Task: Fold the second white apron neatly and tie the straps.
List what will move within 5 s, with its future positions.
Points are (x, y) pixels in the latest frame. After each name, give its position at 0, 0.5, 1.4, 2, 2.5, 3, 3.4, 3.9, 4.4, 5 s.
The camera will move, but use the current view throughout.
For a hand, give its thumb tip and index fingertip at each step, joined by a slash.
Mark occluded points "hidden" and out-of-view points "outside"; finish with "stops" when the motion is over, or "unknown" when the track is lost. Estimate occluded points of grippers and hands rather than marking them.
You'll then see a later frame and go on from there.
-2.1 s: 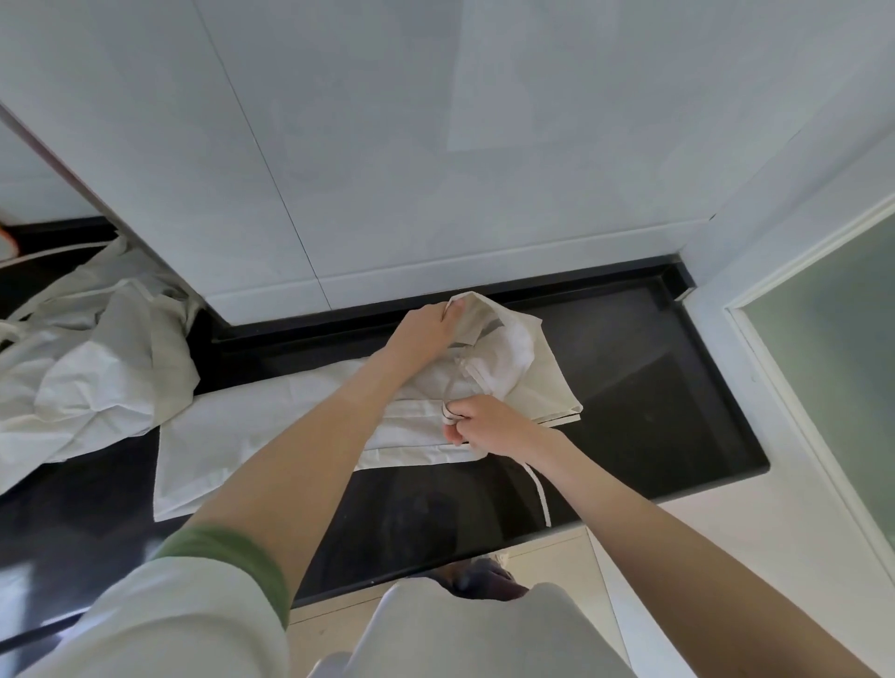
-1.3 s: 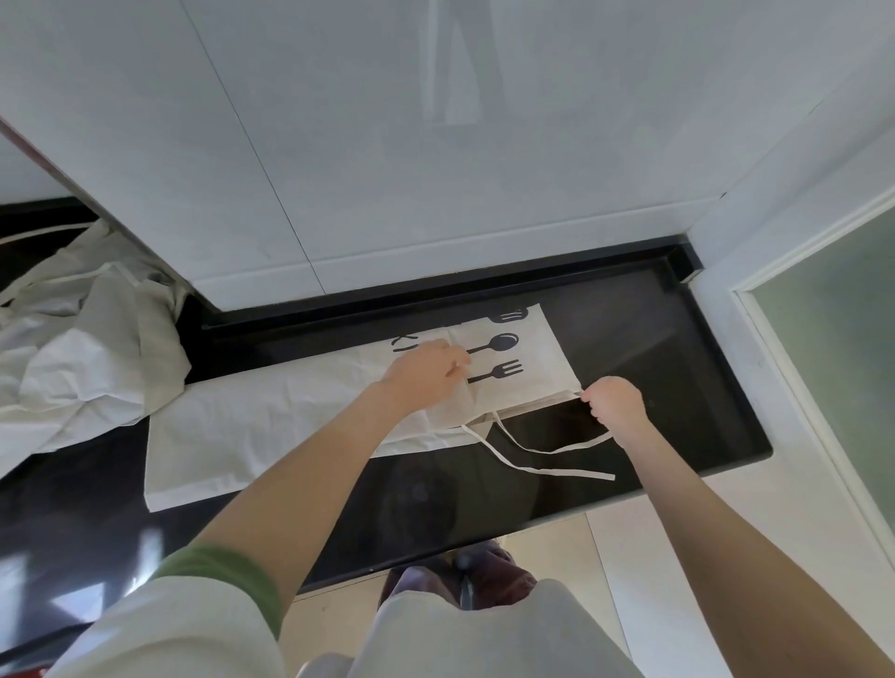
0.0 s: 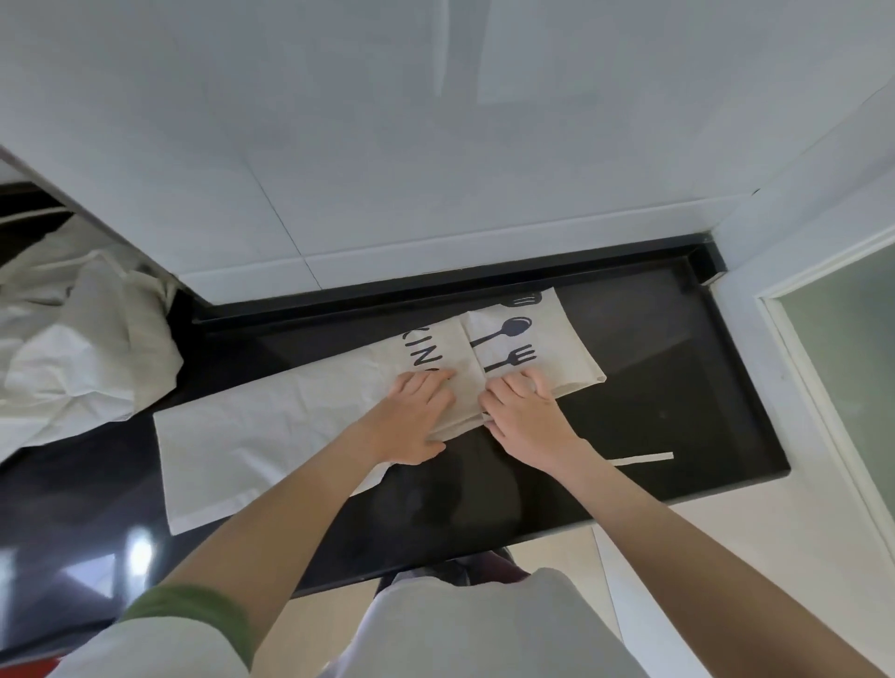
white apron with black utensil print: (372, 398) (373, 391) (367, 398) (366, 404) (367, 405) (370, 405) (366, 406) (374, 397) (388, 378) (397, 376)
left hand: (440, 445)/(445, 404) (384, 411)/(389, 392) (368, 447)/(373, 439) (457, 431)/(469, 387) (471, 421)/(490, 379) (484, 395)/(491, 370) (483, 419)/(502, 383) (493, 397)/(529, 371) (501, 397)/(501, 384) (402, 441)/(407, 379)
right hand: (488, 418)/(492, 409) (487, 419)/(485, 403) (497, 396)/(476, 379) (529, 419)/(546, 431) (539, 396)/(546, 393) (533, 404)/(537, 419) (554, 347)/(576, 341) (570, 349)/(572, 355) (521, 413)/(518, 383) (530, 398)/(518, 378)

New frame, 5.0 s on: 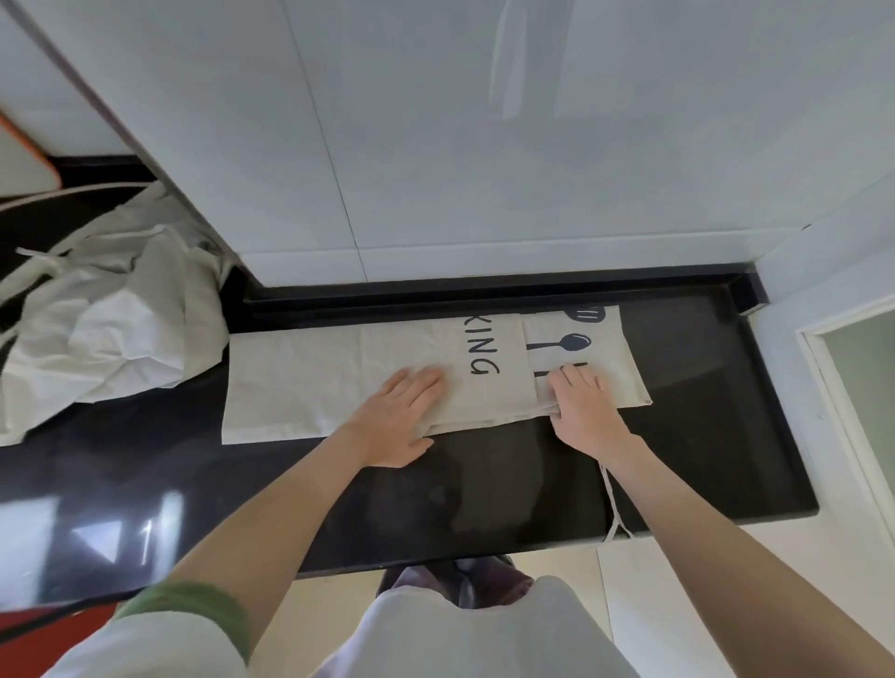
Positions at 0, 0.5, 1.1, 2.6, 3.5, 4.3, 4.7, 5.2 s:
white apron with black utensil print: (431, 373) (430, 369) (431, 374) (430, 376) (437, 375) (437, 378) (434, 382) (456, 387)
left hand: (430, 437)/(441, 378) (388, 407)/(406, 396) (429, 400)/(420, 385) (555, 414)/(561, 402) (568, 419)/(573, 408) (564, 422)/(585, 397) (592, 405)/(593, 384) (537, 363)/(533, 329)
right hand: (559, 409)/(549, 388) (551, 410)/(549, 405) (532, 390)/(541, 398) (624, 376)/(624, 386) (650, 376)/(644, 370) (644, 372)/(642, 383) (640, 403)/(648, 382) (597, 374)/(603, 349)

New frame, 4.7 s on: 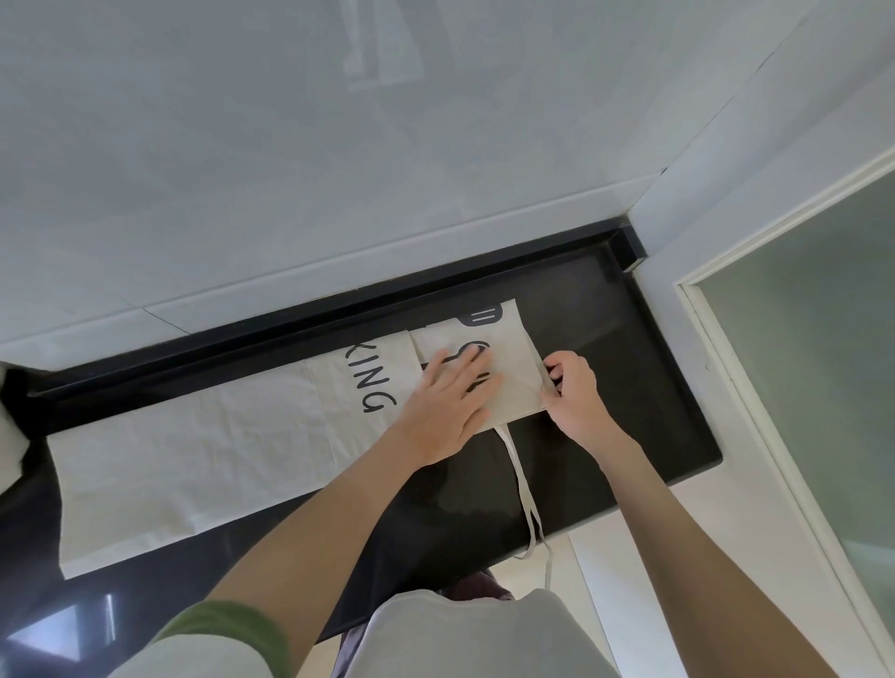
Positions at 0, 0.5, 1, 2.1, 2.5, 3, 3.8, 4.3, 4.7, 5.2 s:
white apron with black utensil print: (308, 426) (335, 425) (349, 414) (338, 414) (335, 418) (352, 415) (333, 427) (357, 414) (360, 414) (368, 412)
left hand: (484, 411)/(486, 384) (417, 378)/(409, 339) (316, 401)/(308, 360) (350, 464)/(377, 431) (370, 463)/(382, 413) (137, 488)/(113, 451) (167, 461)/(159, 446) (187, 450)/(175, 399) (206, 445)/(188, 400) (198, 443)/(189, 444)
right hand: (538, 392)/(543, 366) (487, 373)/(492, 340) (330, 404)/(330, 367) (497, 444)/(484, 425) (461, 437)/(460, 423) (229, 448)/(211, 407) (108, 435)/(121, 450) (206, 436)/(221, 384) (222, 478)/(253, 428) (205, 460)/(211, 422)

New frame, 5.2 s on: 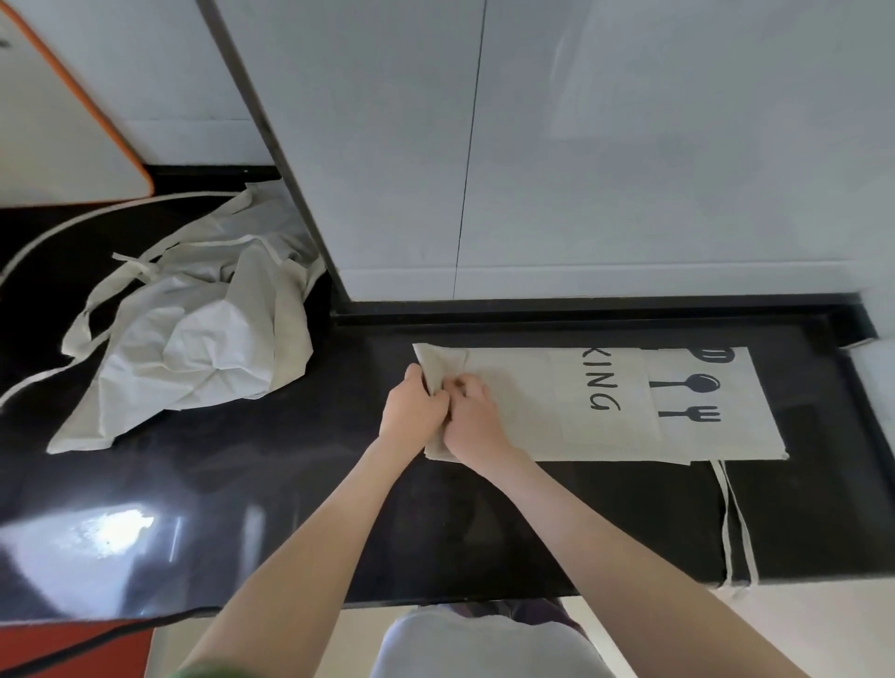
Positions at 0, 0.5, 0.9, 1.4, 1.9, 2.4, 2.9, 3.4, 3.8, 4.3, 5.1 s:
white apron with black utensil print: (593, 404) (623, 404) (629, 402) (622, 403) (620, 404) (649, 406) (642, 406) (643, 406) (683, 410) (674, 409) (672, 406)
left hand: (438, 389)/(429, 387) (470, 357)/(484, 371) (479, 383)/(474, 388) (473, 389)/(471, 396) (478, 391)/(470, 395) (515, 398)/(537, 379) (529, 408)/(558, 369) (529, 397)/(518, 395) (587, 379)/(587, 394) (631, 473)/(638, 397) (638, 451)/(639, 398)
right hand: (441, 405)/(445, 376) (462, 371)/(459, 375) (517, 378)/(511, 382) (505, 406)/(514, 393) (503, 423)/(491, 391) (543, 378)/(534, 384) (549, 414)/(573, 389) (554, 424)/(562, 399) (590, 383)/(572, 382) (623, 406)/(621, 401) (666, 450)/(668, 440)

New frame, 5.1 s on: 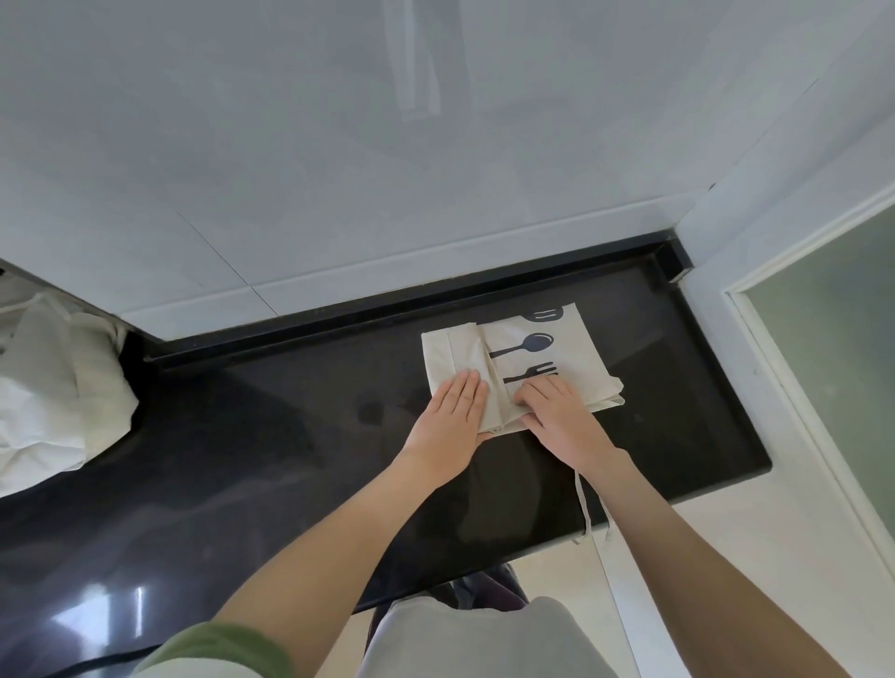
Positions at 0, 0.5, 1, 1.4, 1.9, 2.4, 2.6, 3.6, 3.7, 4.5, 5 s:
white apron with black utensil print: (517, 373) (521, 386) (509, 392) (491, 399) (498, 401) (489, 406) (484, 410) stops
left hand: (490, 425)/(484, 374) (502, 439)/(487, 388) (449, 413)/(428, 404) (428, 422)/(413, 410) (444, 418)/(443, 410) (421, 416)/(418, 402) (425, 409)/(415, 402) (470, 454)/(483, 412) (460, 463)/(475, 426) (484, 467)/(507, 408) (474, 442)/(509, 411)
right hand: (523, 417)/(521, 407) (514, 438)/(519, 433) (514, 416)/(512, 420) (545, 419)/(551, 408) (549, 444)/(558, 455) (513, 425)/(512, 432) (493, 418)/(488, 418) (559, 411)/(562, 423) (560, 412)/(562, 428) (563, 408)/(556, 417) (577, 416)/(564, 449)

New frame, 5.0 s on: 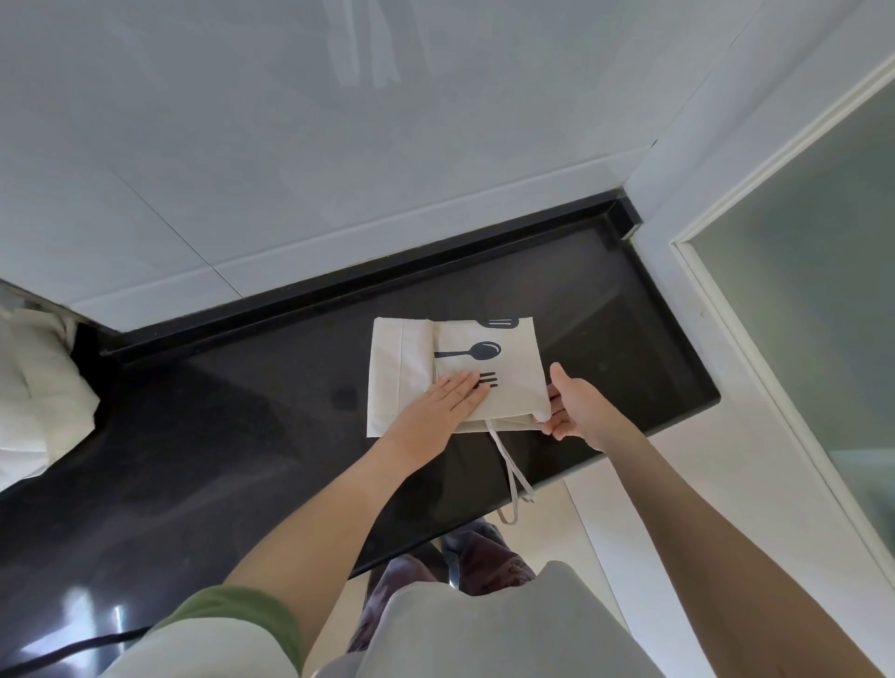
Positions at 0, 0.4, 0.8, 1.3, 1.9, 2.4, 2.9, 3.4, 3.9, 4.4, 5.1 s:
white apron with black utensil print: (456, 376) (457, 374) (458, 375) (460, 382) (468, 380) (496, 380) (495, 395) (469, 386) (462, 392) stops
left hand: (453, 405)/(483, 371) (469, 420)/(499, 391) (461, 420)/(497, 394) (464, 425)/(501, 403) (396, 373)/(385, 379) (458, 361)/(464, 368) (478, 385)/(476, 356) (436, 368)/(424, 354) (458, 353)/(458, 323) (451, 342)/(433, 363) (457, 371)/(440, 336)
right hand: (547, 370)/(538, 402) (531, 375)/(526, 377) (536, 380)/(535, 395) (526, 406)/(530, 367) (474, 393)/(459, 369) (461, 380)/(458, 383) (490, 390)/(485, 384) (508, 400)/(511, 388) (509, 357)/(503, 320) (482, 351)/(483, 354) (485, 360)/(496, 353)

